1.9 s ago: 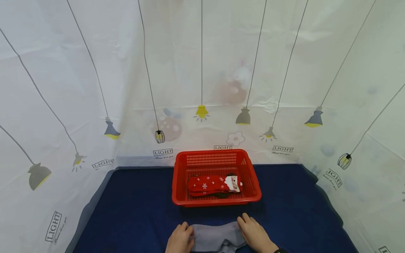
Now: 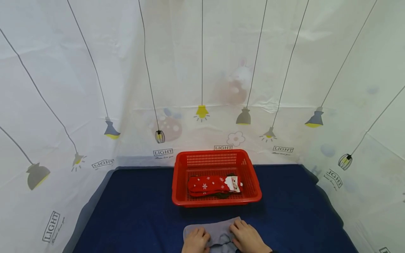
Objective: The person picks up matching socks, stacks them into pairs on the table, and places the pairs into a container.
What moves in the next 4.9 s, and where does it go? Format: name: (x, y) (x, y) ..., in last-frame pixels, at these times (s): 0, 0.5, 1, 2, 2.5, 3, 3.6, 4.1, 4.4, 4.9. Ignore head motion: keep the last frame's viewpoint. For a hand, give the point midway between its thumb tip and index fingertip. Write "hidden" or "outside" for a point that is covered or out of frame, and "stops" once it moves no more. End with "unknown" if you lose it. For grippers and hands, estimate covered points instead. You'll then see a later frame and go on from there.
left hand: (208, 239) (206, 238) (205, 243) (218, 242) (217, 241) (211, 240) (190, 233) stops
right hand: (231, 232) (233, 230) (235, 236) (228, 236) (227, 235) (230, 231) (236, 226) (238, 223) (239, 225) (241, 227)

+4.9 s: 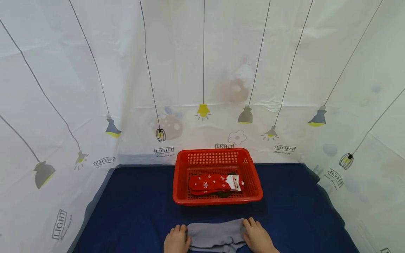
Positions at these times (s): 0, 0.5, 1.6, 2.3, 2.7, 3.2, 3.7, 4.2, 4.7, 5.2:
pair of gray socks: (216, 235) (217, 235) (218, 230) (219, 223) (219, 216) (218, 206) (219, 194) (218, 185) (218, 178) (218, 178)
left hand: (190, 231) (193, 232) (191, 223) (191, 217) (191, 210) (191, 200) (192, 189) (194, 178) (195, 172) (197, 170)
right hand: (241, 227) (239, 228) (242, 220) (245, 214) (246, 207) (243, 195) (243, 184) (242, 174) (239, 169) (235, 166)

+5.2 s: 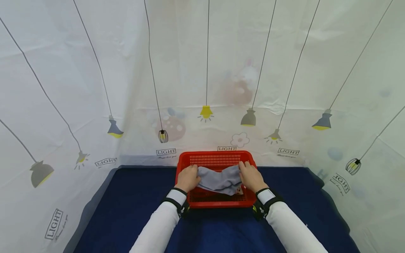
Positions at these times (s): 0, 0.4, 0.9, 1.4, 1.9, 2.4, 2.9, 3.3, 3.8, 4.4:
right hand: (238, 169) (236, 167) (235, 166) (235, 169) (236, 174) (234, 177) (229, 172) (227, 174) (225, 175) (226, 177)

